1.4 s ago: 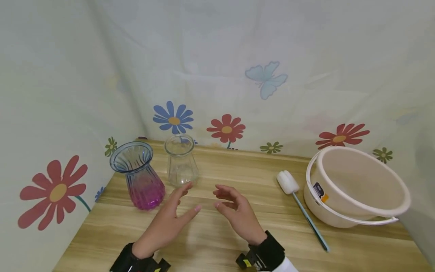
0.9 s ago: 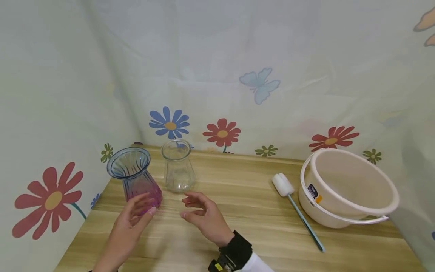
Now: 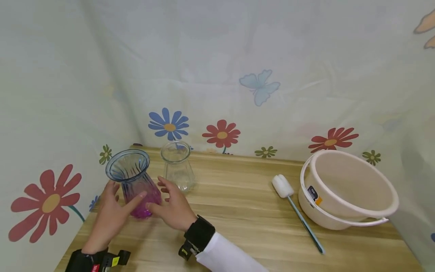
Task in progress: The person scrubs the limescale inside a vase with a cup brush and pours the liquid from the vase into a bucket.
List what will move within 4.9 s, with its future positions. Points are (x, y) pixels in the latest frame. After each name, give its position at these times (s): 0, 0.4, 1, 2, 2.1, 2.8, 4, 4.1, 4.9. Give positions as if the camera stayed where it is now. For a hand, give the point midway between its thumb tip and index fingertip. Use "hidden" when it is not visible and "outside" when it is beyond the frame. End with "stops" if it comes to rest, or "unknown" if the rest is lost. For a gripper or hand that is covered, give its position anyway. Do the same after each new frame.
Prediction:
blue and purple glass vase: (137, 186) (137, 185) (136, 185) (136, 185) (136, 186) (146, 187) (197, 198) (201, 199) (230, 205)
left hand: (137, 180) (141, 176) (143, 176) (145, 175) (146, 175) (159, 180) (208, 190) (212, 190) (239, 198)
right hand: (158, 188) (156, 188) (155, 189) (153, 187) (153, 187) (159, 188) (198, 199) (201, 199) (230, 206)

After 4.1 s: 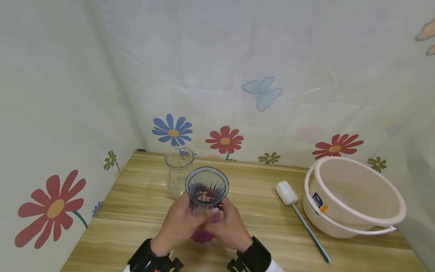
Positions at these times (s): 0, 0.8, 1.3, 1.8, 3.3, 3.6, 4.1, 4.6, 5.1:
blue and purple glass vase: (205, 205) (234, 211) (247, 215) stops
white sponge cup brush with blue handle: (302, 219) (302, 219) (302, 219) (302, 219) (302, 219) (300, 219) (298, 218) (306, 214) (307, 211)
left hand: (216, 196) (243, 205) (255, 207) stops
right hand: (205, 205) (234, 212) (245, 216) (252, 213) (314, 236) (312, 240) (313, 242) (326, 229) (328, 226)

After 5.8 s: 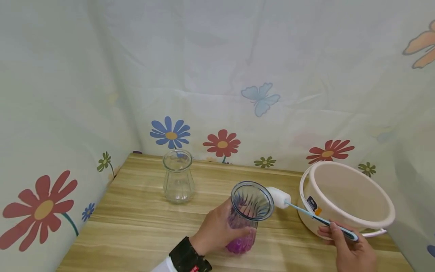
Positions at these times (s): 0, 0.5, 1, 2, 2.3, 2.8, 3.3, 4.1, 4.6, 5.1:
white sponge cup brush with blue handle: (309, 214) (324, 203) (349, 193) (317, 201) (310, 197) (297, 190) (292, 191) (283, 191) (276, 191) (262, 196)
right hand: (331, 218) (357, 207) (397, 202) (351, 192) (342, 185) (347, 169) (350, 172) (326, 176) (308, 175) (282, 176)

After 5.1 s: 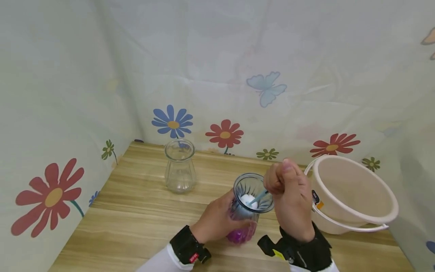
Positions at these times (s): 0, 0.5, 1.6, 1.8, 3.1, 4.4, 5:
white sponge cup brush with blue handle: (262, 194) (255, 199) (250, 202) (250, 203) (250, 203) (251, 202) (260, 198)
right hand: (284, 173) (267, 176) (246, 179) (246, 184) (247, 187) (249, 182) (275, 173)

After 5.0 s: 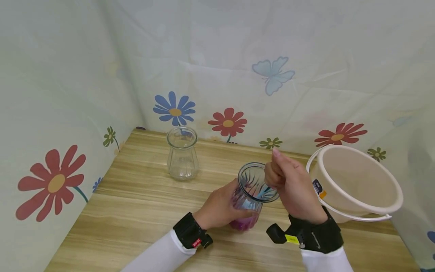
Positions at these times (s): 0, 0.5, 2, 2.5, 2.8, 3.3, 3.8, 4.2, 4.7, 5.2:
right hand: (279, 163) (289, 159) (266, 171) (265, 172) (270, 169) (275, 164) (271, 169) (270, 171) (273, 165) (275, 165)

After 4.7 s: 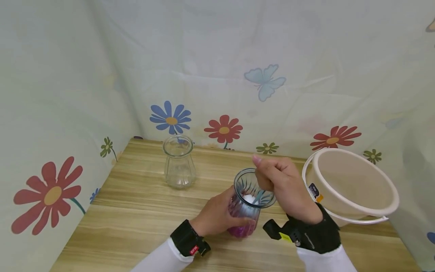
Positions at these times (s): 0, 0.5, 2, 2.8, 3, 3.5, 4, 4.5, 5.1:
white sponge cup brush with blue handle: (262, 191) (262, 190) (255, 195) stops
right hand: (265, 170) (266, 170) (260, 176) (256, 176) (258, 175) (259, 172) (259, 171) (257, 171) (255, 172)

